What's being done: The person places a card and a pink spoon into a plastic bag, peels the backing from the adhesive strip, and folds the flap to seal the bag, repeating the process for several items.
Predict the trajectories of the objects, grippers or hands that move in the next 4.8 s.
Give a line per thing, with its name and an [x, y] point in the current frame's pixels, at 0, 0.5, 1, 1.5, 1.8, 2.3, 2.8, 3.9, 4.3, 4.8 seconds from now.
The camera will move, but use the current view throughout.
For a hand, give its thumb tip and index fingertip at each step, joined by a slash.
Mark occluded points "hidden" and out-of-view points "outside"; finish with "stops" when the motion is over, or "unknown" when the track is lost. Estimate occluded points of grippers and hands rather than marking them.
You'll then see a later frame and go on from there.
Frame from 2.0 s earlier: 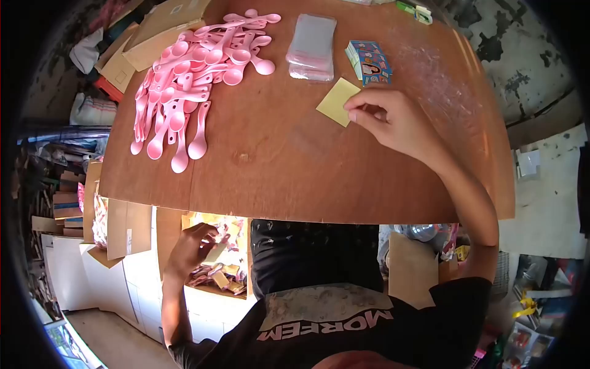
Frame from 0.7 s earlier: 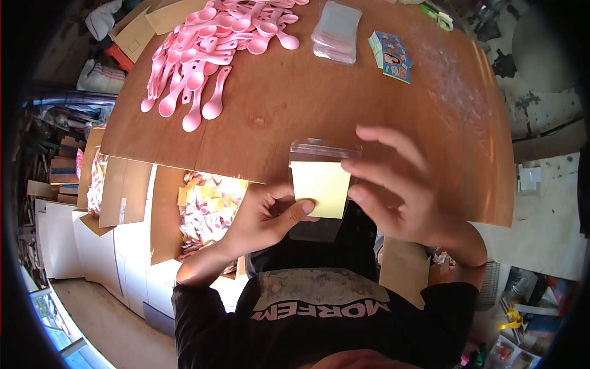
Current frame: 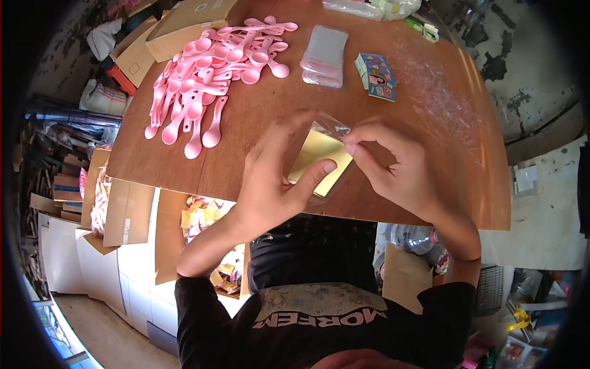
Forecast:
blue printed card with yellow back: [321, 161] [297, 145] [295, 145] [302, 150] [306, 150] [303, 149] [310, 157] [280, 152] [192, 162] [191, 160]
clear self-seal plastic bag: [324, 155] [304, 152] [292, 143] [299, 149] [309, 154] [306, 152] [300, 152] [293, 169] [222, 167] [215, 166]
left hand: [329, 159]/[321, 134] [302, 145]/[325, 135] [297, 146]/[309, 129] [301, 151]/[315, 131] [288, 140]/[306, 123] [291, 144]/[305, 124] [289, 145]/[288, 114] [280, 152]/[290, 130] [182, 162]/[186, 133] [182, 160]/[191, 137]
right hand: [355, 150]/[351, 139] [359, 208]/[360, 198] [355, 179]/[348, 164] [335, 172]/[336, 158] [343, 171]/[334, 164] [338, 175]/[339, 156] [338, 172]/[338, 171] [322, 196]/[317, 187] [301, 173]/[293, 165] [273, 69]/[277, 60]

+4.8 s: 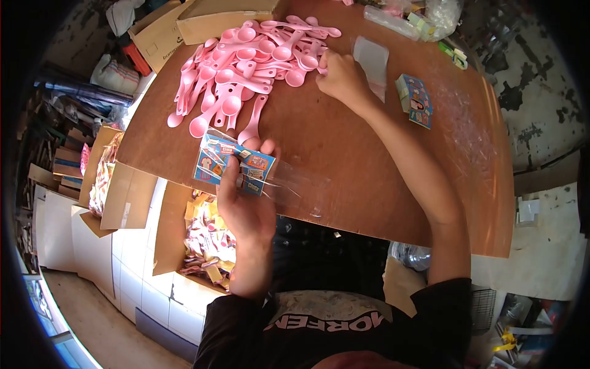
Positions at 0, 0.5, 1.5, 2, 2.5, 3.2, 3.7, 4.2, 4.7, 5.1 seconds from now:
blue printed card with yellow back: [235, 164] [279, 153] [343, 166] [364, 173] [466, 171] [436, 192] [429, 180] [426, 173] [434, 144] [427, 151]
clear self-seal plastic bag: [263, 175] [310, 169] [369, 188] [392, 196] [483, 179] [443, 172] [445, 163] [442, 166] [444, 125] [438, 130]
pink plastic spoon: [322, 68] [403, 157] [400, 212] [389, 195] [487, 176] [434, 171] [429, 166] [433, 178] [446, 128] [441, 133]
left hand: [225, 163]/[236, 138] [269, 147]/[281, 126] [337, 157]/[346, 143] [365, 165]/[381, 153] [387, 179]/[373, 144] [446, 151]/[448, 147] [447, 142]/[446, 138] [433, 149]/[450, 144] [441, 108]/[447, 94] [434, 107]/[441, 95]
right hand: [321, 75]/[326, 67] [403, 169]/[399, 126] [408, 236]/[443, 229] [409, 235]/[420, 221] [502, 187]/[508, 178] [464, 158]/[458, 155] [464, 140]/[467, 127] [470, 144]/[470, 141] [505, 108]/[500, 100] [465, 142]/[463, 107]

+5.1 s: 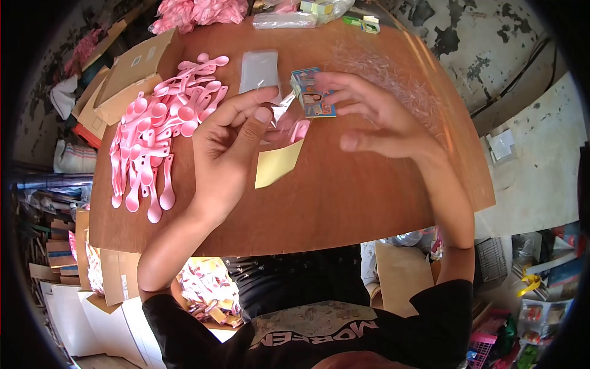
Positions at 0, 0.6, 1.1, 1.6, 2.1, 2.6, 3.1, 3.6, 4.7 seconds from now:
blue printed card with yellow back: [277, 164] [290, 134] [286, 172] [286, 178] [284, 176] [282, 177] [283, 178] [279, 176] hidden
clear self-seal plastic bag: [283, 134] [291, 115] [287, 152] [287, 168] [285, 166] [286, 166] [285, 169] [281, 168] hidden
pink plastic spoon: [299, 131] [313, 111] [304, 137] [301, 144] [297, 143] [297, 144] [297, 146] [297, 146] hidden
left hand: [262, 114]/[274, 93] [303, 143]/[276, 79] [295, 152]/[280, 116] [267, 141]/[272, 133] [263, 143]/[268, 134] [258, 148]/[265, 139] [258, 148]/[268, 142] [263, 149]/[265, 139] [202, 266]/[193, 260]
right hand: [338, 125]/[326, 84] [312, 87]/[308, 85] [314, 127]/[307, 119] [311, 134]/[304, 128] [307, 137]/[300, 130] [311, 139]/[301, 138] [316, 143]/[304, 143] [302, 165]/[300, 140] [329, 51]/[327, 44]

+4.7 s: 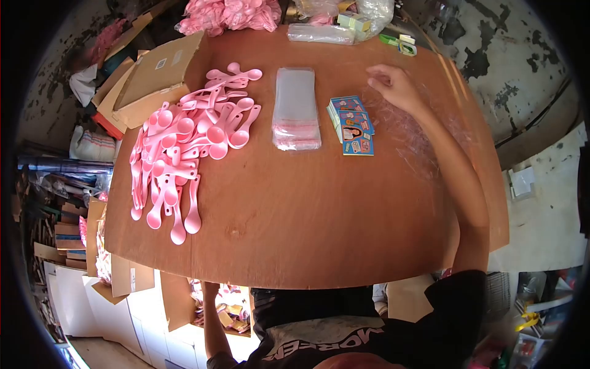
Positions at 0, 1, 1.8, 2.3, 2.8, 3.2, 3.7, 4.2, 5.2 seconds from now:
clear self-seal plastic bag: hidden hidden hidden hidden hidden [294, 107] [286, 114] [283, 116] [284, 125]
left hand: [217, 275]/[208, 268] [238, 303]/[235, 300] [113, 296]/[106, 294] outside/[259, 365] outside [310, 216]/[306, 210] [261, 148]/[262, 146] [256, 143]/[261, 131] [288, 132]/[287, 112]
right hand: [371, 81]/[370, 72] [372, 48]/[372, 48] [453, 97]/[442, 87] [473, 106]/[464, 90] [444, 90]/[442, 89] [321, 128]/[321, 121] [304, 130]/[302, 123] [299, 127]/[298, 121] [295, 124]/[299, 119]

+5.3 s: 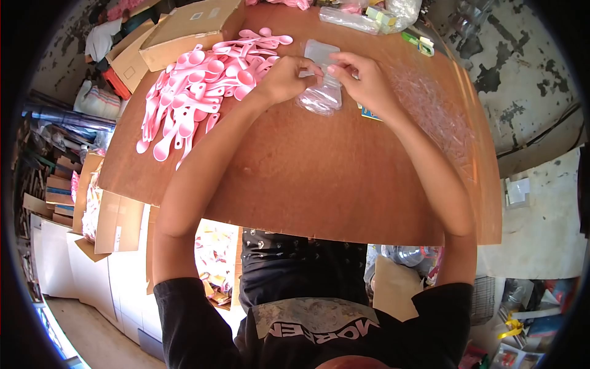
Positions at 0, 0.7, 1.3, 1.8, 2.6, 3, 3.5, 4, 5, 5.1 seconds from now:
clear self-seal plastic bag: [316, 88] [312, 25] [333, 89] [339, 140] [327, 193] [325, 194] [324, 193] [290, 185] [203, 186] [199, 187]
blue printed card with yellow back: hidden [370, 84] [389, 66] [360, 125] [328, 189] [325, 192] [325, 192] [296, 185] [192, 184] [190, 185]
pink plastic spoon: [261, 78] [261, 78] [261, 78] [261, 78] [261, 78] [261, 78] [261, 78] [261, 78] [272, 78] [275, 78]
left hand: [319, 84]/[321, 75] [304, 29]/[303, 28] [340, 97]/[337, 98] [353, 148]/[350, 109] [335, 191]/[332, 166] [340, 201]/[350, 186] [321, 189]/[314, 150] [299, 186]/[296, 153] [182, 183]/[192, 162] [183, 184]/[191, 164]
right hand: [333, 73]/[335, 66] [381, 105]/[381, 97] [424, 76]/[421, 72] [390, 132]/[390, 127] [358, 210]/[380, 177] [352, 209]/[360, 194] [350, 204]/[353, 195] [320, 200]/[326, 198] [277, 74]/[269, 70] [278, 76]/[268, 72]

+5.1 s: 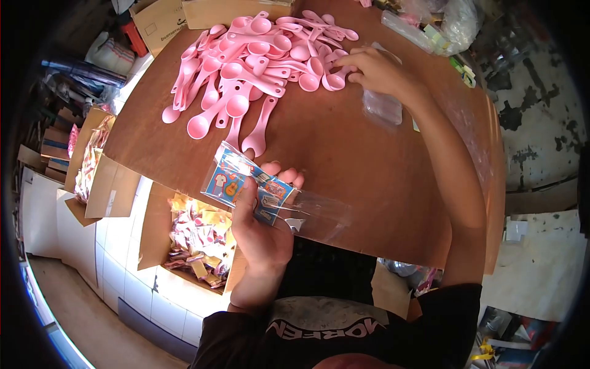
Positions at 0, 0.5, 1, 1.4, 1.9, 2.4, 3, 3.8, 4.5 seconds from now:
clear self-seal plastic bag: [277, 197] [289, 186] [363, 201] [391, 208] [494, 196] [457, 206] [458, 240] [461, 249] [448, 200]
blue printed card with yellow back: [250, 185] [256, 174] [342, 184] [379, 196] [484, 196] [433, 228] [442, 261] [444, 271] [439, 223]
pink plastic spoon: [341, 75] [408, 141] [388, 223] [393, 215] [487, 190] hidden hidden [434, 247] [429, 223]
thin clear adhesive backing strip: hidden hidden hidden hidden hidden hidden [470, 203] [556, 175] [517, 173]
left hand: [242, 184]/[252, 157] [249, 167]/[255, 141] [347, 180]/[343, 151] [401, 205]/[391, 172] [434, 222]/[449, 233] [458, 217]/[457, 184] [454, 218]/[458, 202] [453, 232]/[460, 210] [452, 201]/[447, 162]
right hand: [352, 75]/[342, 68] [410, 155]/[406, 149] [411, 243]/[399, 220] [424, 242]/[423, 200] [517, 195]/[520, 188] [471, 200]/[468, 203] [478, 222]/[488, 216] [562, 212]/[560, 209] [462, 213]/[466, 192]

